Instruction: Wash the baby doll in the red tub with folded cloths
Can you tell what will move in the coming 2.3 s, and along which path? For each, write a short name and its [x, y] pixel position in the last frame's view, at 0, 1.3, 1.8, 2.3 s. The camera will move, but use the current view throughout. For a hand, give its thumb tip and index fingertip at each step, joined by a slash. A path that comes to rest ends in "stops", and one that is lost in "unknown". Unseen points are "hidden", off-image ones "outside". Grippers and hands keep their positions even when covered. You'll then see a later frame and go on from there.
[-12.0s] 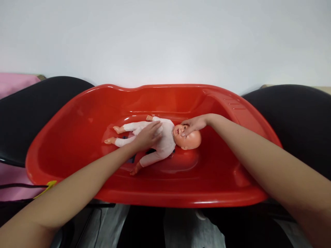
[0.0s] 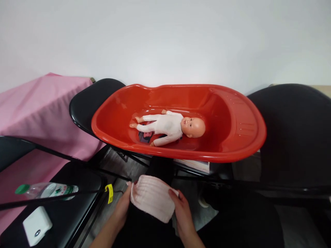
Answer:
pale pink washcloth: [153, 198] [174, 184] [182, 166] [177, 132]
right hand: [170, 189]/[170, 191] [194, 186]/[180, 182] [176, 169]/[173, 158] [174, 138]/[172, 140]

